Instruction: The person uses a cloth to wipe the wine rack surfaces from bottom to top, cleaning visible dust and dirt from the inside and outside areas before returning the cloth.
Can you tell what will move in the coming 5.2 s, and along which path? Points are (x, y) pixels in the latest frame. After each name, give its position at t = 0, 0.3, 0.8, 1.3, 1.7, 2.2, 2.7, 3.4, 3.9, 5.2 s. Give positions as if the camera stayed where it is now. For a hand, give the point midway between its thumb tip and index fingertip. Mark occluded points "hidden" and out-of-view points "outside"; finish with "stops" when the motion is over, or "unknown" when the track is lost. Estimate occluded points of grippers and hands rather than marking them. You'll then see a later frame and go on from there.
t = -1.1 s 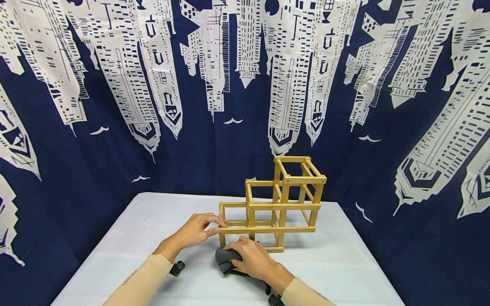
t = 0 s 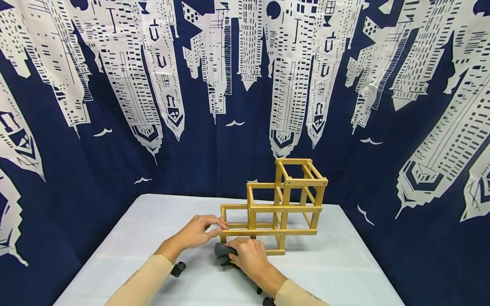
dark gray cloth with yellow lining: (226, 253) (228, 246) (238, 250) (256, 243) (256, 254) (253, 246) (255, 245) (280, 245) stops
right hand: (232, 249) (234, 244) (242, 248) (262, 248) (263, 255) (260, 247) (262, 246) (285, 247) (287, 249) (285, 246)

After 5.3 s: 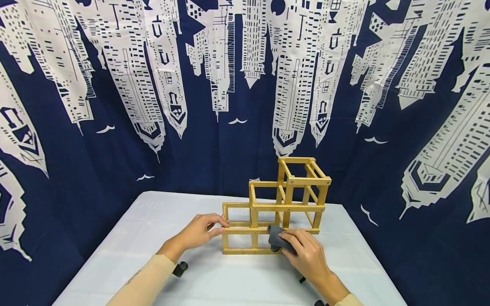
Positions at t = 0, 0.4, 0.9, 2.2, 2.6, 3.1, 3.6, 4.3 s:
dark gray cloth with yellow lining: (280, 239) (257, 236) (226, 238) (308, 234) (319, 236) (289, 231) (255, 222) (256, 223)
right hand: (285, 242) (262, 241) (232, 242) (313, 239) (324, 240) (293, 236) (259, 224) (261, 228)

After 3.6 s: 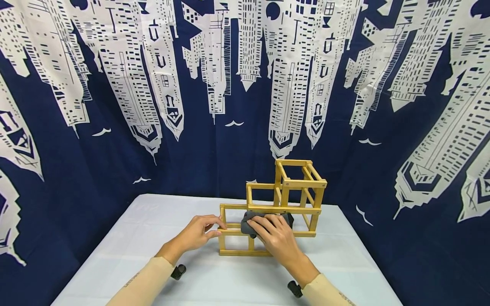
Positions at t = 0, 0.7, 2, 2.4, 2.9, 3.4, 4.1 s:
dark gray cloth with yellow lining: (252, 224) (252, 225) (286, 233) (286, 234) (300, 233) (323, 236) (316, 237)
right hand: (255, 226) (257, 229) (292, 227) (293, 228) (307, 227) (333, 227) (326, 223)

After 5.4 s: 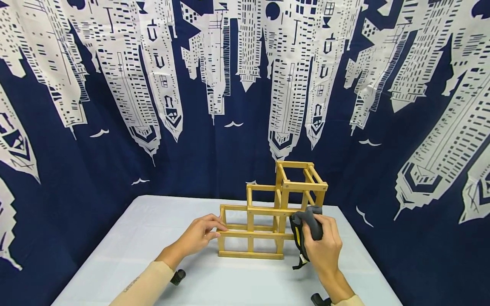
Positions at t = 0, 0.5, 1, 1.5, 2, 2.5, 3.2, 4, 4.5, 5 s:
dark gray cloth with yellow lining: (305, 228) (262, 222) (258, 221) (310, 224) (323, 225) (307, 215) (289, 209) (290, 202) (323, 212) (323, 211)
right hand: (315, 218) (268, 216) (264, 215) (318, 217) (332, 216) (314, 212) (290, 208) (295, 201) (332, 204) (333, 199)

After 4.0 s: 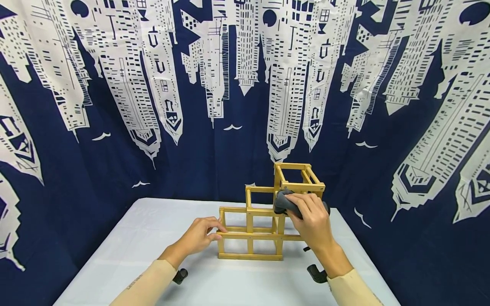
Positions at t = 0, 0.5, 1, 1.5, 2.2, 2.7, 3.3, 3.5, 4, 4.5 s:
dark gray cloth with yellow lining: (287, 203) (320, 212) (320, 211) (318, 221) (324, 209) (300, 200) (282, 194) (291, 195) (329, 202) (334, 213)
left hand: (229, 235) (229, 236) (229, 236) (229, 236) (229, 236) (229, 235) (229, 236) (229, 236) (229, 236) (236, 224)
right hand: (292, 202) (328, 204) (330, 199) (328, 208) (336, 199) (309, 186) (289, 186) (300, 186) (340, 189) (347, 200)

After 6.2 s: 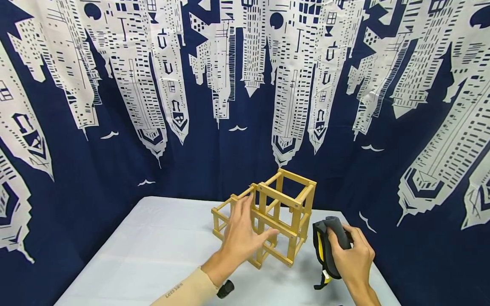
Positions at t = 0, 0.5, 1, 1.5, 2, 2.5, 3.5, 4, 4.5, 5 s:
dark gray cloth with yellow lining: (328, 241) (325, 244) (310, 250) (289, 252) (252, 250) (247, 253) (247, 253) (247, 249) (243, 244) (246, 249)
stepped wooden wine rack: (272, 219) (274, 217) (269, 215) (263, 213) stops
left hand: (270, 211) (282, 211) (265, 208) (253, 209) (250, 225) (249, 224) (249, 223) (248, 220) stops
right hand: (341, 227) (337, 230) (318, 240) (296, 248) (257, 256) (253, 258) (253, 256) (252, 248) (250, 241) (252, 247)

